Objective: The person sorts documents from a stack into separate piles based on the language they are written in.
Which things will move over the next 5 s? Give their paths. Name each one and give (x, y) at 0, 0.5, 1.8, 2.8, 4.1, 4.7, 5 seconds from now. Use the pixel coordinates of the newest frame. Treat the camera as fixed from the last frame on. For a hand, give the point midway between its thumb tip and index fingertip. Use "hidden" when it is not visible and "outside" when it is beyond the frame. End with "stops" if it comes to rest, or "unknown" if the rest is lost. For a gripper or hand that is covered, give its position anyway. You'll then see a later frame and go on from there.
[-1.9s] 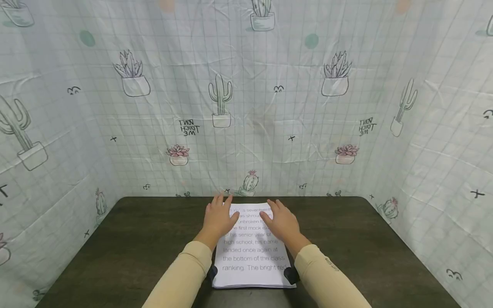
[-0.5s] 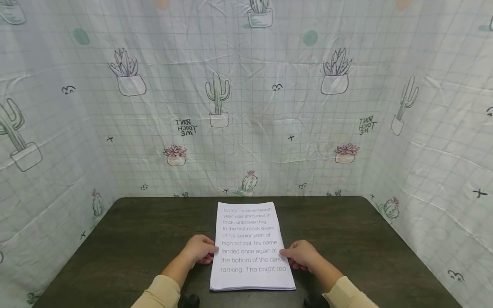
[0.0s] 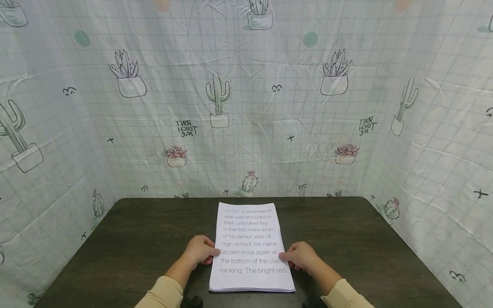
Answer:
white sheet with English text: (250, 245) (250, 243) (253, 230) (222, 221) (182, 228) (174, 238) (172, 239)
left hand: (226, 250) (225, 249) (228, 240) (197, 232) (155, 237) (149, 244) (147, 246)
right hand: (292, 258) (292, 258) (295, 245) (265, 234) (224, 241) (216, 248) (213, 249)

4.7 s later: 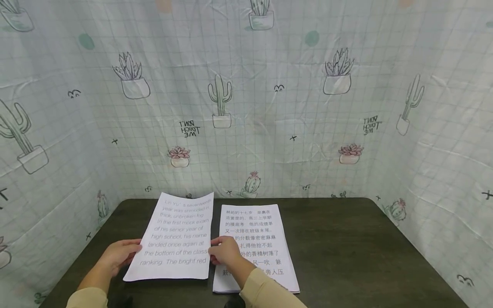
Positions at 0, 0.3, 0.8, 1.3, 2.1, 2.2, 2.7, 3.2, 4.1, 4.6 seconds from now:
left hand: (152, 242) (151, 245) (150, 242) (149, 237) (206, 228) (213, 228) (228, 239) (227, 247) stops
right hand: (218, 247) (216, 248) (214, 250) (216, 245) (251, 234) (256, 234) (287, 239) (300, 253) (298, 260) (298, 258)

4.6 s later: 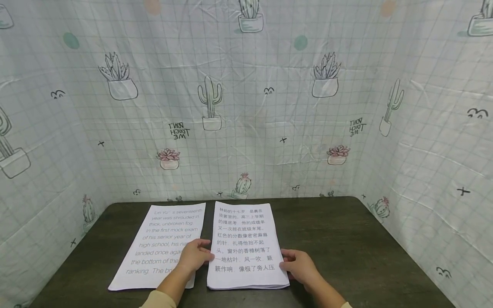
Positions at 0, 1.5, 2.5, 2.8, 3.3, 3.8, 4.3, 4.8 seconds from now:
white sheet with Chinese text: (245, 243) (244, 234) (255, 213) (269, 213) (287, 217) (306, 220) (320, 226) (327, 234)
left hand: (221, 249) (220, 251) (231, 240) (244, 239) (264, 242) (284, 245) (301, 250) (308, 254)
right hand: (288, 258) (286, 256) (300, 240) (315, 240) (335, 243) (354, 247) (372, 252) (377, 256)

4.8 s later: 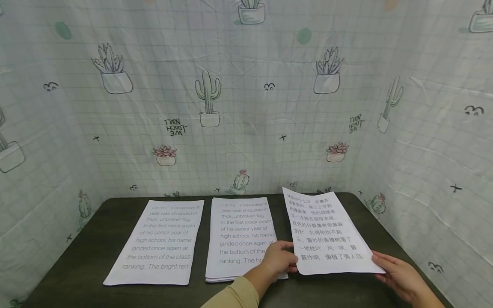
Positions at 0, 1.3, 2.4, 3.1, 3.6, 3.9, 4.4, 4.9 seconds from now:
left hand: (305, 251) (310, 252) (250, 224) (220, 221) (219, 227) stops
right hand: (373, 253) (385, 254) (329, 224) (294, 221) (286, 226) (283, 229) stops

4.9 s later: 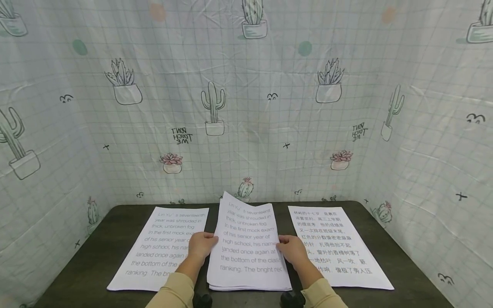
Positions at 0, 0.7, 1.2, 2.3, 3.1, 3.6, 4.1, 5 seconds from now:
white sheet with English text: (247, 242) (248, 232) (242, 231) (201, 231) (180, 238) (171, 242) (168, 245) (167, 248)
left hand: (225, 236) (227, 230) (220, 230) (178, 232) (157, 235) (149, 238) (147, 239) (140, 237)
right hand: (286, 240) (287, 237) (282, 229) (242, 229) (222, 236) (212, 239) (208, 244) (209, 241)

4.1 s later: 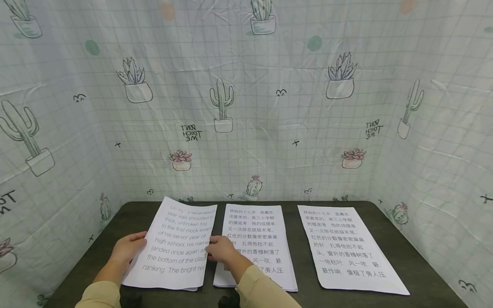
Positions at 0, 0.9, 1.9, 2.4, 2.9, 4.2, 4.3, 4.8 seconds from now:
left hand: (156, 235) (149, 234) (204, 222) (222, 224) (229, 226) (234, 239) stops
right hand: (216, 242) (217, 239) (253, 229) (276, 227) (293, 228) (295, 242) stops

